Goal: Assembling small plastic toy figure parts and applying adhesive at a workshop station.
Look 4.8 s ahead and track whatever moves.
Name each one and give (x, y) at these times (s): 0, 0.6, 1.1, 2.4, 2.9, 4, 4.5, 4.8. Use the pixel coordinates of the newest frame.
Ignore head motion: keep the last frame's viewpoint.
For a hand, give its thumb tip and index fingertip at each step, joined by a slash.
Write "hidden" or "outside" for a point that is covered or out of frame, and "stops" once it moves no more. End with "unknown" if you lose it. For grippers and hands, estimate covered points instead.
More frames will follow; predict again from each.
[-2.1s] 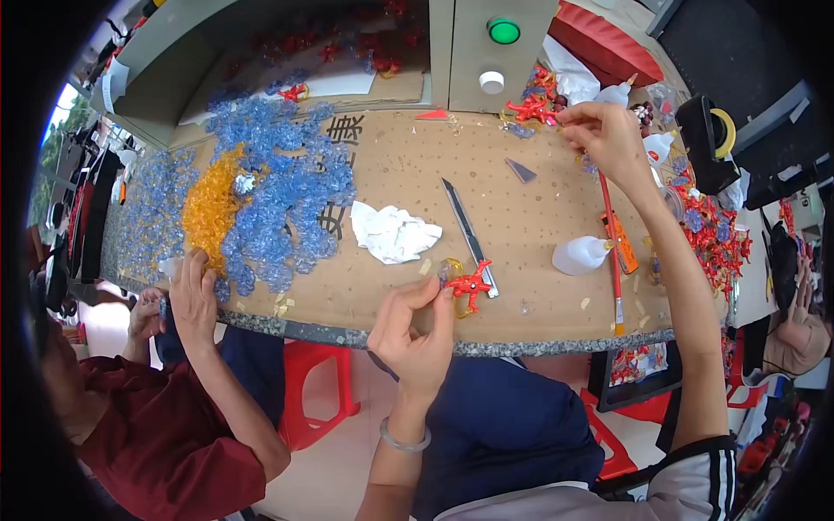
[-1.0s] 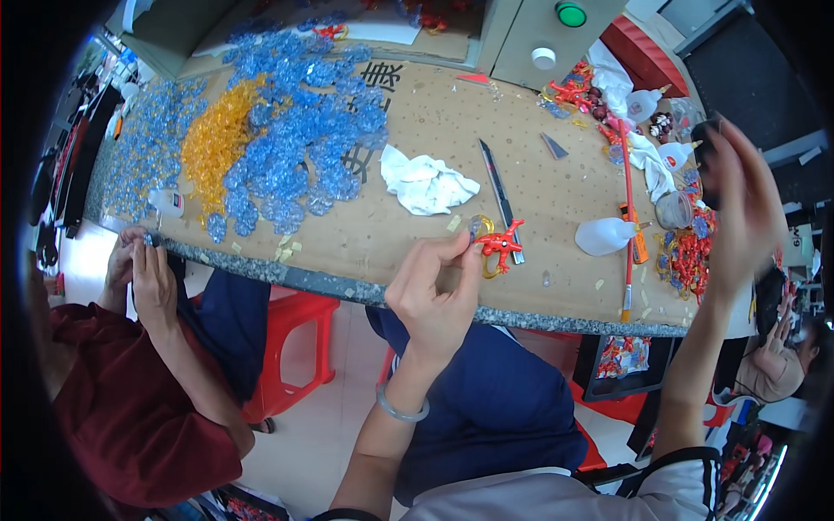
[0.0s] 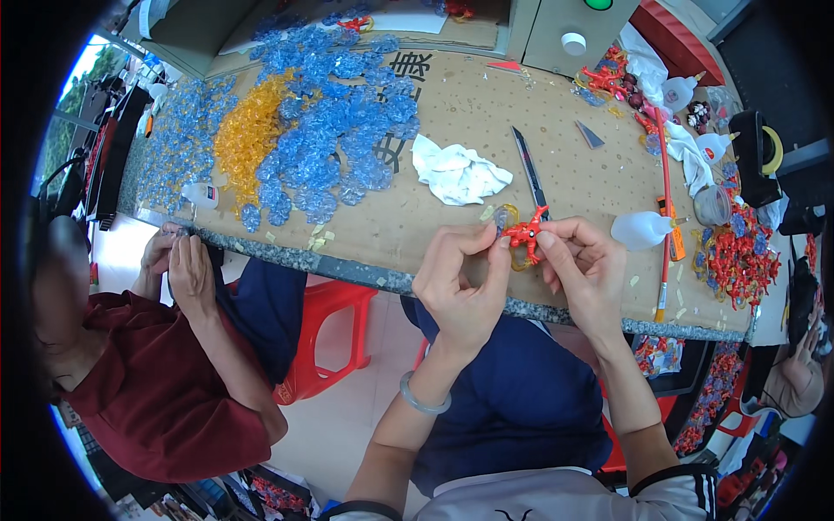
red toy figure with yellow ring and blue base: (521, 234) (528, 239) (516, 238) (523, 230) (541, 225) (592, 424) hidden hidden
left hand: (499, 242)/(490, 231) (515, 250)/(495, 201) (509, 250)/(485, 206) (517, 254)/(484, 216) (541, 253)/(502, 185) (446, 214)/(454, 179) (472, 196)/(471, 169) (470, 208)/(473, 183)
right hand: (545, 236)/(537, 232) (553, 224)/(543, 216) (540, 219)/(527, 213) (549, 220)/(540, 204) (564, 210)/(555, 200) (609, 419)/(604, 415) (710, 329)/(712, 326) (609, 392)/(605, 390)

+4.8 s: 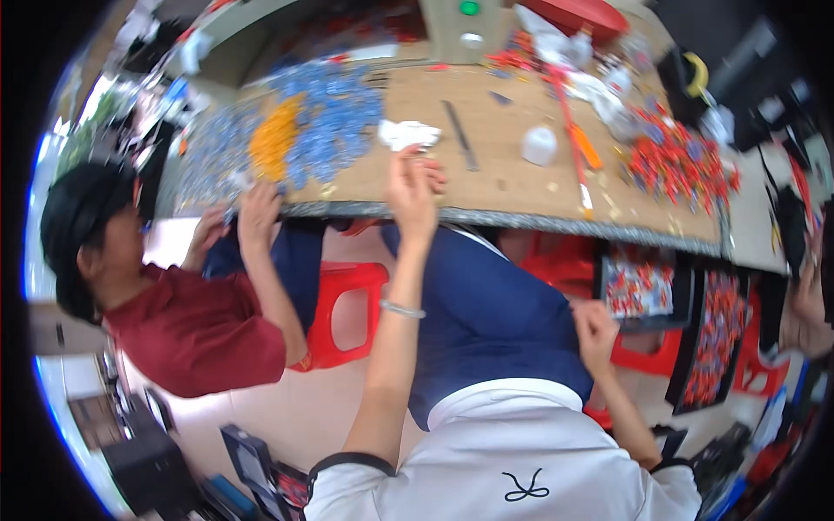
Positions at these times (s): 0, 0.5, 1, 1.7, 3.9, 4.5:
red toy figure with yellow ring and blue base: hidden hidden hidden (387, 65) (431, 223) (433, 222)
left hand: (418, 159)/(420, 146) (405, 137)/(408, 127) outside (389, 66)/(388, 67) (407, 224)/(424, 228) (415, 220)/(423, 215)
right hand: (581, 310)/(577, 309) (462, 208)/(480, 216) (456, 201)/(468, 209) (464, 186)/(471, 195) (452, 227)/(444, 205) (455, 219)/(443, 216)

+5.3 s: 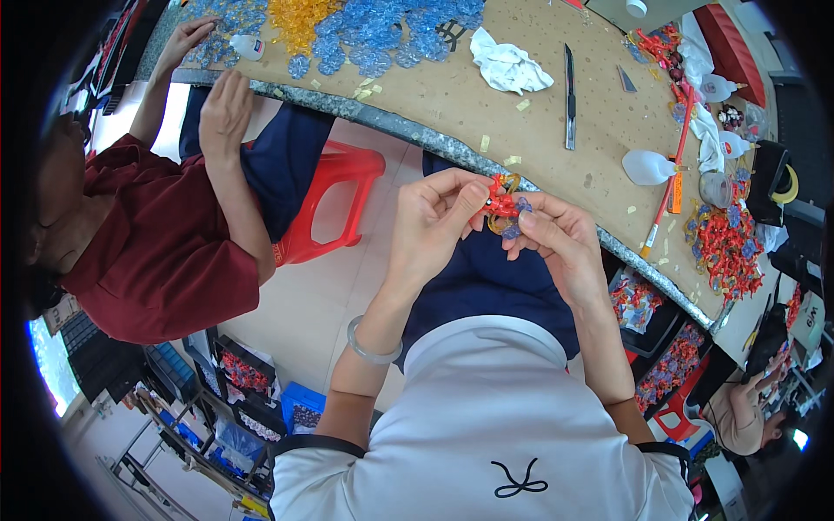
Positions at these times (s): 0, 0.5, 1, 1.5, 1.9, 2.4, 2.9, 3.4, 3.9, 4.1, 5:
red toy figure with yellow ring and blue base: (503, 206) (497, 188) (438, 172) (508, 191) (514, 179) (508, 175) (502, 174) (487, 178) (497, 180) (502, 193) (519, 214)
long red-handled paintbrush: (676, 169) (676, 169) (676, 169) (698, 171) (651, 299) (624, 277) (626, 279) (621, 236) (603, 119) (596, 115) (596, 115)
left hand: (484, 182)/(492, 188) (494, 193)/(502, 177) (433, 177)/(448, 159) (498, 203)/(507, 177) (512, 196)/(507, 166) (505, 195)/(494, 160) (500, 194)/(486, 157) (486, 196)/(463, 151) (478, 200)/(479, 164) (487, 208)/(489, 173) (511, 229)/(521, 188)
right hand: (524, 214)/(505, 203) (507, 220)/(502, 198) (651, 185)/(658, 176) (685, 212)/(692, 210) (602, 257)/(622, 251) (571, 251)/(595, 237) (564, 237)/(583, 227) (578, 206)/(596, 191) (598, 153)/(617, 123) (568, 167)/(567, 154) (573, 189)/(560, 192)

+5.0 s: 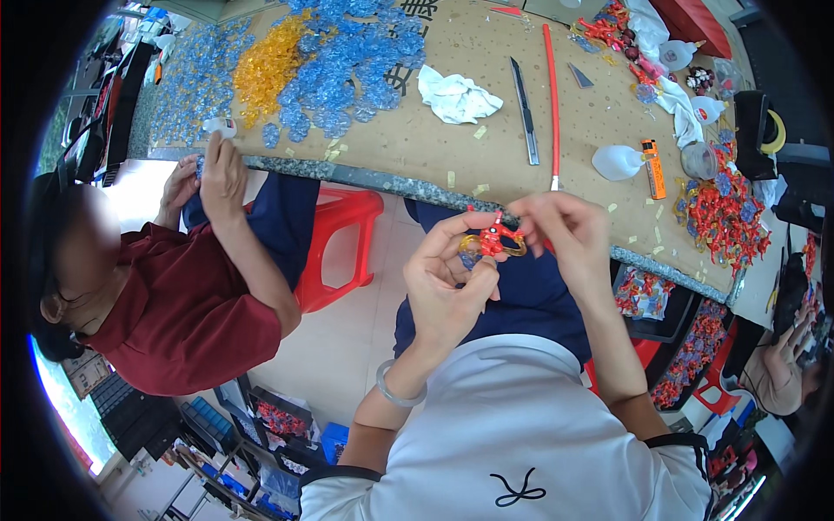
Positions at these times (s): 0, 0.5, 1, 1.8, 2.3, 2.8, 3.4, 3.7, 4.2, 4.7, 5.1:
red toy figure with yellow ring and blue base: (490, 242) (480, 229) (459, 221) (457, 221) (456, 222) (457, 221) (457, 224) (459, 223) (460, 225) (450, 216) (449, 219)
white glue bottle with yellow nozzle: (618, 162) (614, 159) (550, 260) (534, 261) (527, 272) (529, 272) (535, 278) (535, 280) (533, 280) (578, 263) (630, 152)
left hand: (485, 258)/(487, 217) (475, 244)/(478, 203) (463, 241)/(451, 198) (466, 238)/(452, 197) (455, 244)/(452, 197) (456, 241)/(454, 197) (457, 248)/(455, 195) (456, 250)/(453, 195) (454, 246)/(459, 197) (454, 239)/(446, 190) (451, 238)/(442, 193)
right hand: (539, 206)/(530, 210) (596, 163)/(621, 140) (534, 276)/(563, 237) (523, 272)/(547, 236) (519, 277)/(542, 241) (522, 276)/(543, 242) (525, 281)/(548, 248) (527, 284)/(550, 249) (534, 286)/(549, 251) (564, 275)/(591, 226) (617, 163)/(631, 137)

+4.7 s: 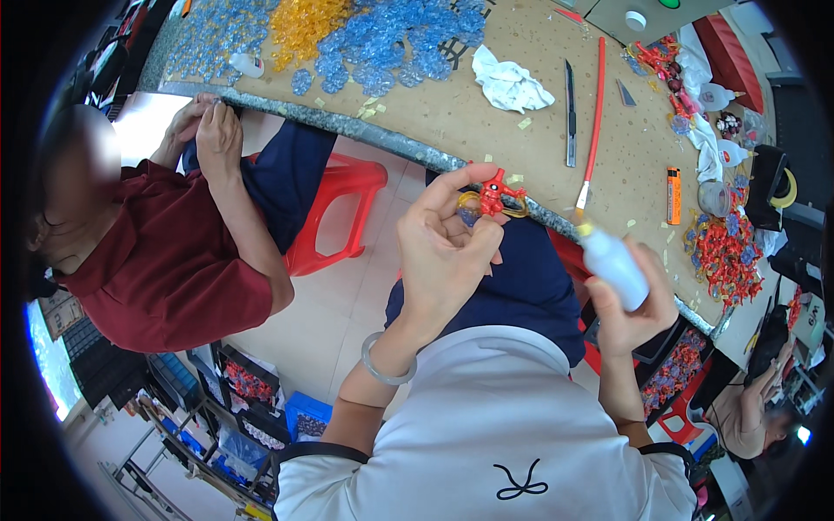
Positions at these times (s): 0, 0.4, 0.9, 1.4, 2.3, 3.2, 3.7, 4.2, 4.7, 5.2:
red toy figure with yellow ring and blue base: (490, 198) (488, 201) (498, 198) (474, 194) (452, 191) (446, 188) (444, 190) (446, 190) (446, 189) (464, 192)
white glue bottle with yellow nozzle: (614, 267) (661, 175) stops
orange lighter: (674, 197) (674, 197) (681, 192) (706, 226) (680, 207) (677, 196) (681, 207) (683, 216) (686, 225) (685, 189)
left hand: (490, 222)/(490, 171) (486, 220)/(485, 173) (493, 214)/(495, 170) (469, 213)/(470, 167) (450, 209)/(448, 164) (443, 207)/(442, 162) (436, 208)/(440, 163) (443, 211)/(442, 166) (443, 208)/(443, 166) (461, 208)/(460, 162)
right hand: (588, 277)/(624, 236) (644, 183)/(661, 162) (669, 192)/(686, 184) (697, 230)/(680, 219) (706, 195)/(655, 223) (702, 186)/(660, 210) unknown

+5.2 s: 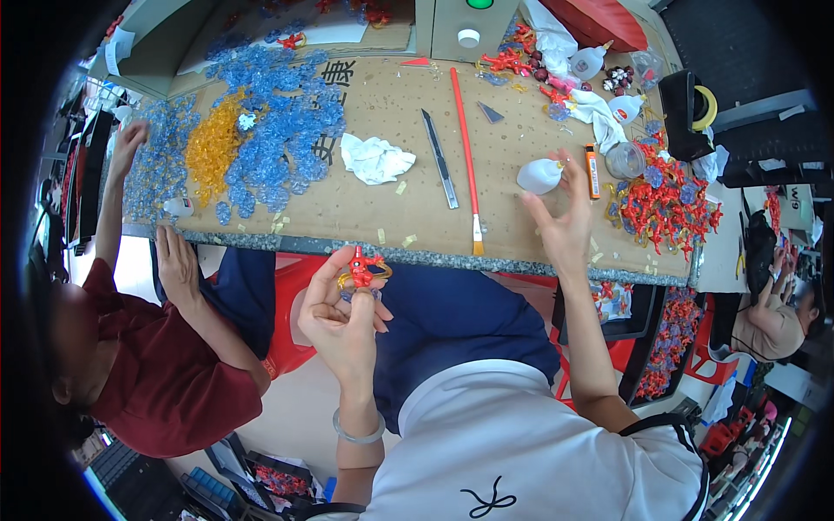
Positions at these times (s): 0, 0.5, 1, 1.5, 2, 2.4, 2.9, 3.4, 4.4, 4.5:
red toy figure with yellow ring and blue base: (361, 274) (362, 277) (421, 266) (406, 260) (445, 242) (504, 222) (517, 221) (520, 223) stops
white glue bottle with yellow nozzle: (541, 176) (514, 284) (511, 273) (497, 281) (526, 266) (572, 254) (581, 254) (583, 256) (590, 259) (590, 260)
left hand: (363, 288)/(350, 250) (363, 292)/(351, 256) (426, 283)/(409, 243) (409, 281)/(392, 238) (450, 263)/(431, 219) (510, 244)/(494, 202) (522, 241)/(509, 201) (527, 239)/(512, 203) (533, 239)/(519, 205) (532, 239)/(518, 204)
right hand: (534, 192)/(561, 153) (497, 288)/(497, 259) (497, 292)/(523, 239) (485, 299)/(503, 261) (512, 286)/(529, 246) (551, 269)/(571, 236) (559, 269)/(581, 236) (561, 269)/(583, 238) (568, 272)/(591, 241) (568, 272)/(591, 241)

